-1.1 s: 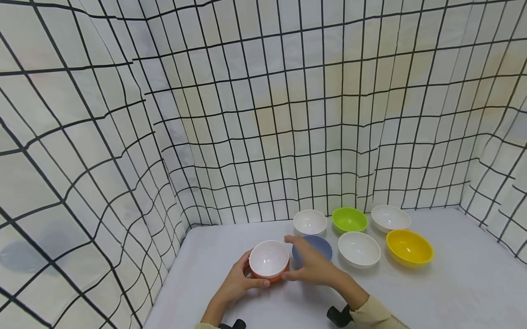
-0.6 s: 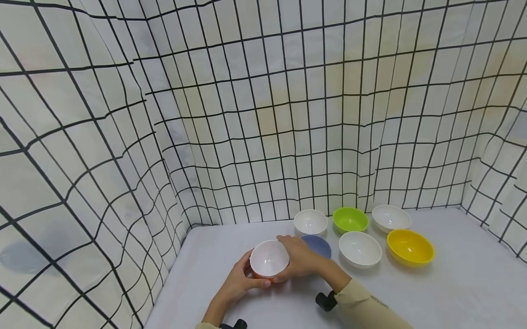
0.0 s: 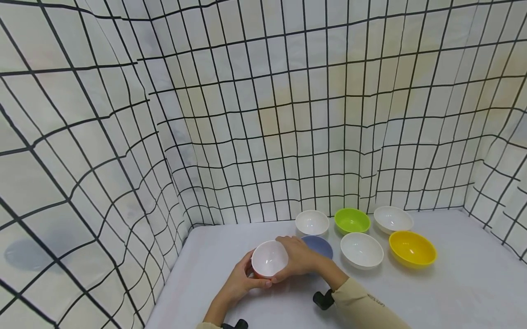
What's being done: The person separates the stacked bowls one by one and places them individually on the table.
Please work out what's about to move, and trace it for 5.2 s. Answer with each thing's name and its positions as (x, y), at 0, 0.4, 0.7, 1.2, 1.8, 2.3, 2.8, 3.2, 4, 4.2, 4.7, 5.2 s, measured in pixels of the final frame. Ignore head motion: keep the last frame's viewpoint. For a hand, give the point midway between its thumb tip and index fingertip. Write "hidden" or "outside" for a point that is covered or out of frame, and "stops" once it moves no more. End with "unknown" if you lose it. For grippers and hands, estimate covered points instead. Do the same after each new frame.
small white bowl: (269, 260) (270, 260) (270, 258) (275, 253) (279, 249) (280, 249) (278, 252) (276, 256) (271, 261) stops
orange bowl: (265, 277) (265, 277) (264, 276) (266, 270) (266, 265) (263, 259) (264, 239) (267, 233) (270, 229) stops
left hand: (257, 261) (256, 262) (257, 261) (256, 261) (255, 258) (253, 255) (247, 242) (249, 235) (248, 231) stops
right hand: (262, 259) (262, 259) (262, 258) (268, 251) (271, 247) (271, 248) (270, 252) (267, 254) (264, 260) (265, 260) (265, 256) (265, 255)

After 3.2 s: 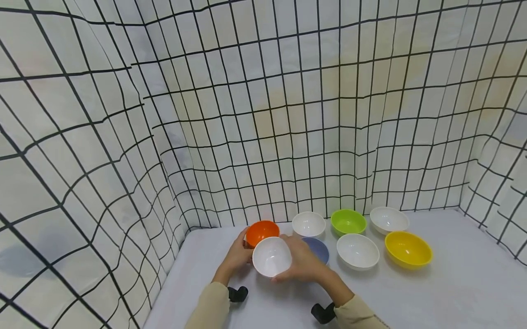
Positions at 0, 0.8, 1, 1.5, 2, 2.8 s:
right hand: (263, 257) (260, 262) (261, 262) (261, 258) (262, 257) (269, 242)

